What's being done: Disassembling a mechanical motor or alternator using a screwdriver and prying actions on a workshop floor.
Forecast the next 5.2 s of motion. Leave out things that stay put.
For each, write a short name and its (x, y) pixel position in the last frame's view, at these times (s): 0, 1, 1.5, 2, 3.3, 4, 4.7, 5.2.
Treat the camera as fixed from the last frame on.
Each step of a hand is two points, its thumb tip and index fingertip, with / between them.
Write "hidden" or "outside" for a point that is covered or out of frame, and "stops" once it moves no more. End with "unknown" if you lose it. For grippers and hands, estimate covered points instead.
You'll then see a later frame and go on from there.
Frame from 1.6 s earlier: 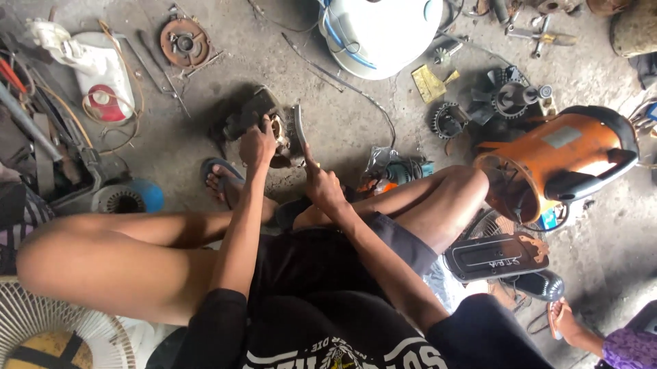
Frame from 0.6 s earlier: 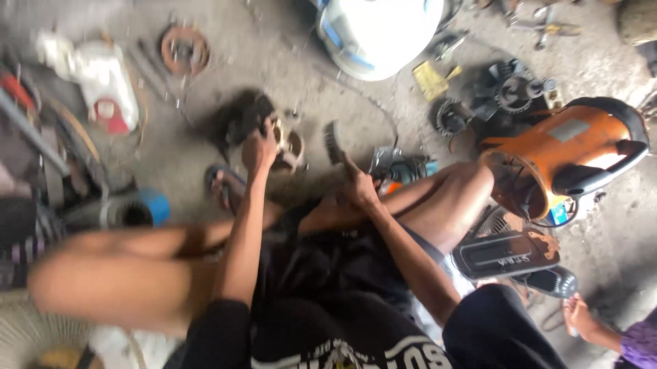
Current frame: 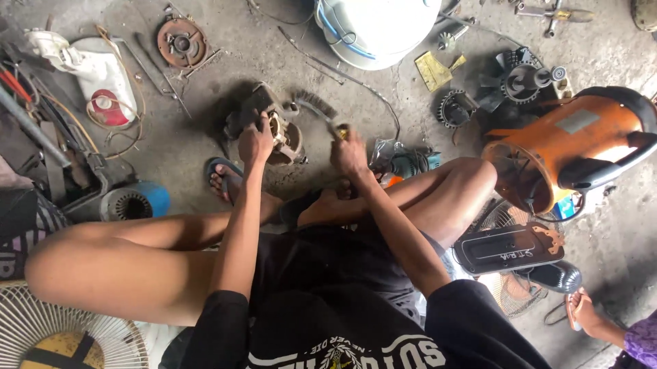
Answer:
rusty electric pump motor: (270, 123) (263, 124) (266, 119) (266, 119) (266, 119) (266, 119) (257, 123) (260, 126)
dirty dark rag: (227, 123) (227, 123) (216, 112) (216, 116) (244, 163) (258, 136) (281, 138) (304, 153)
left hand: (265, 114)/(259, 123) (251, 106)/(255, 124) (208, 112)/(206, 112) (199, 104)/(199, 125) (228, 145)/(220, 139) (262, 126)/(251, 105) (290, 165)/(252, 119) (291, 168)/(251, 120)
right hand: (333, 146)/(330, 122) (301, 164)/(297, 156) (317, 158)/(312, 152) (329, 160)/(325, 153) (251, 182)/(244, 141) (272, 130)/(273, 129) (293, 153)/(290, 144) (304, 161)/(305, 151)

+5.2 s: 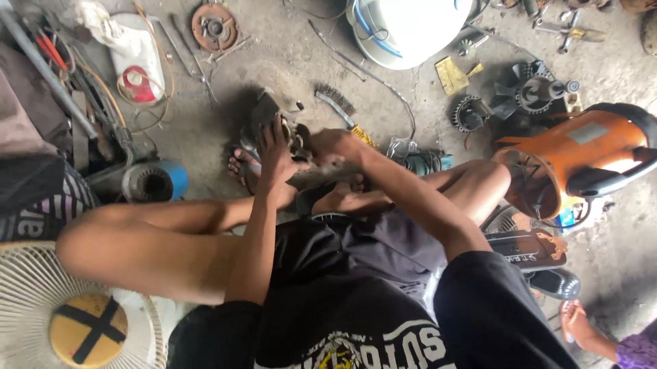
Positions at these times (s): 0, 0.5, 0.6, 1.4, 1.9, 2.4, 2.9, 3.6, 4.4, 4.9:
wire brush with yellow handle: (344, 114) (344, 114) (344, 114) (344, 114) (344, 114) (344, 114) (344, 114) (349, 118) (337, 131) (283, 111)
rusty electric pump motor: (276, 125) (273, 138) (277, 130) (273, 128) (281, 130) (270, 110) (268, 116) (271, 115) (268, 118) (264, 121)
dirty dark rag: (322, 152) (329, 177) (328, 127) (324, 165) (378, 154) (368, 158) (358, 164) stops
left hand: (311, 166)/(275, 117) (307, 171)/(273, 123) (308, 171)/(274, 123) (306, 166)/(278, 121) (294, 159)/(303, 130) (297, 127)/(278, 102) (297, 121)/(261, 110) (283, 93)/(289, 85) (266, 92)/(275, 86) (267, 121)/(246, 117)
right hand: (320, 160)/(322, 151) (318, 161)/(326, 155) (318, 152)/(316, 145) (324, 177)/(324, 162) (370, 157)/(371, 150) (363, 157)/(367, 149) (352, 159)/(367, 150) (366, 148)/(369, 145) (357, 146)/(358, 157) (304, 129)/(309, 135)

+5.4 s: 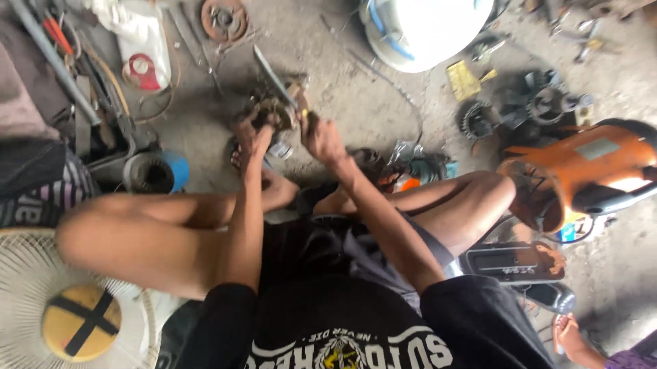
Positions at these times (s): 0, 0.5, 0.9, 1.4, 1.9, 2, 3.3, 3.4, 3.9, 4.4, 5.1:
wire brush with yellow handle: (286, 93) (288, 100) (293, 121) (284, 105) (286, 90) (280, 78) (290, 109) (278, 91) (274, 92) (269, 90) (270, 82)
rusty electric pump motor: (273, 113) (274, 117) (266, 114) (270, 114) (275, 101) (274, 99) (277, 103) (277, 109) (272, 105) stops
left hand: (275, 115)/(259, 110) (291, 139)/(247, 108) (289, 133)/(250, 111) (286, 131)/(249, 110) (290, 124)/(252, 102) (292, 123)/(255, 100) (291, 130)/(253, 100) (290, 131)/(253, 101) (284, 127)/(247, 96) (283, 127)/(242, 98) (284, 130)/(247, 101)
right hand: (305, 118)/(313, 112) (298, 121)/(307, 131) (306, 148)/(317, 144) (300, 143)/(309, 133) (304, 129)/(315, 109) (295, 115)/(307, 97) (302, 142)/(313, 142) (292, 124)/(304, 123) (290, 127)/(297, 119) (285, 128)/(293, 128) (293, 125)/(294, 122)

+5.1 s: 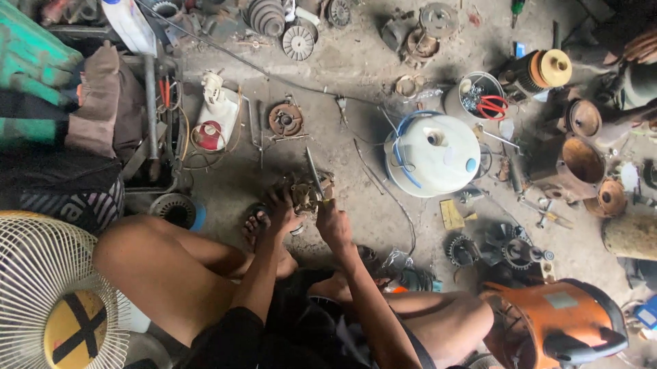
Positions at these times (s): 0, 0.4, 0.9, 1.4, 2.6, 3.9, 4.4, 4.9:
wire brush with yellow handle: (316, 179) (317, 172) (316, 174) (325, 169) (331, 185) (332, 201) stops
right hand: (322, 216)/(323, 214) (323, 203)/(328, 206) (320, 202)/(330, 208) (326, 200)/(329, 207) (332, 212)/(339, 214) (339, 228)/(341, 229) (328, 231)/(335, 232) (331, 224)/(340, 233)

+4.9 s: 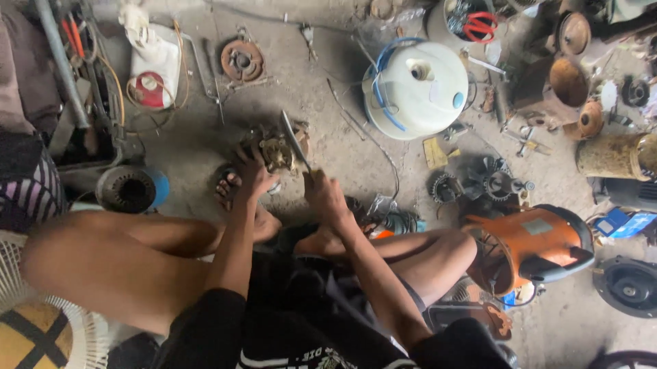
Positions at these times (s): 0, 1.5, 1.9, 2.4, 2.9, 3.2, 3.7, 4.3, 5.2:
wire brush with yellow handle: (300, 149) (315, 160) (301, 155) (333, 167) (300, 115) (320, 157) (318, 152) (317, 155) (304, 116)
right hand: (305, 174)/(316, 183) (324, 193)/(324, 188) (311, 181)/(316, 189) (342, 185)/(335, 202) (315, 125)/(319, 152) (336, 181)/(336, 165) (329, 178)/(329, 166) (328, 169)/(332, 180) (310, 134)/(317, 152)

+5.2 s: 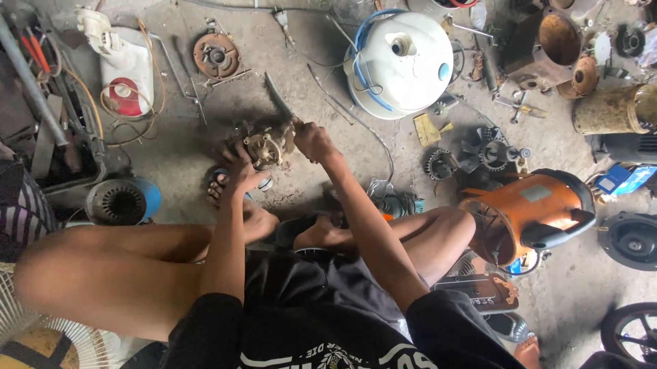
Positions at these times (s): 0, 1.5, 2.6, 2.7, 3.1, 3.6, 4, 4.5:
wire brush with yellow handle: (284, 107) (290, 126) (283, 147) (276, 135) (286, 155) (286, 152) (268, 119) (274, 123)
left hand: (268, 167)/(238, 139) (269, 165)/(233, 134) (272, 167)/(234, 135) (273, 164)/(234, 133) (271, 162)/(233, 134) (266, 164)/(234, 129) (270, 163)/(231, 135) (280, 161)/(253, 146)
right hand: (292, 125)/(301, 143) (300, 140)/(312, 153) (297, 176)/(302, 177) (287, 160)/(295, 166) (296, 185)/(303, 190) (292, 176)/(298, 186) (273, 145)/(283, 156) (279, 144)/(288, 154)

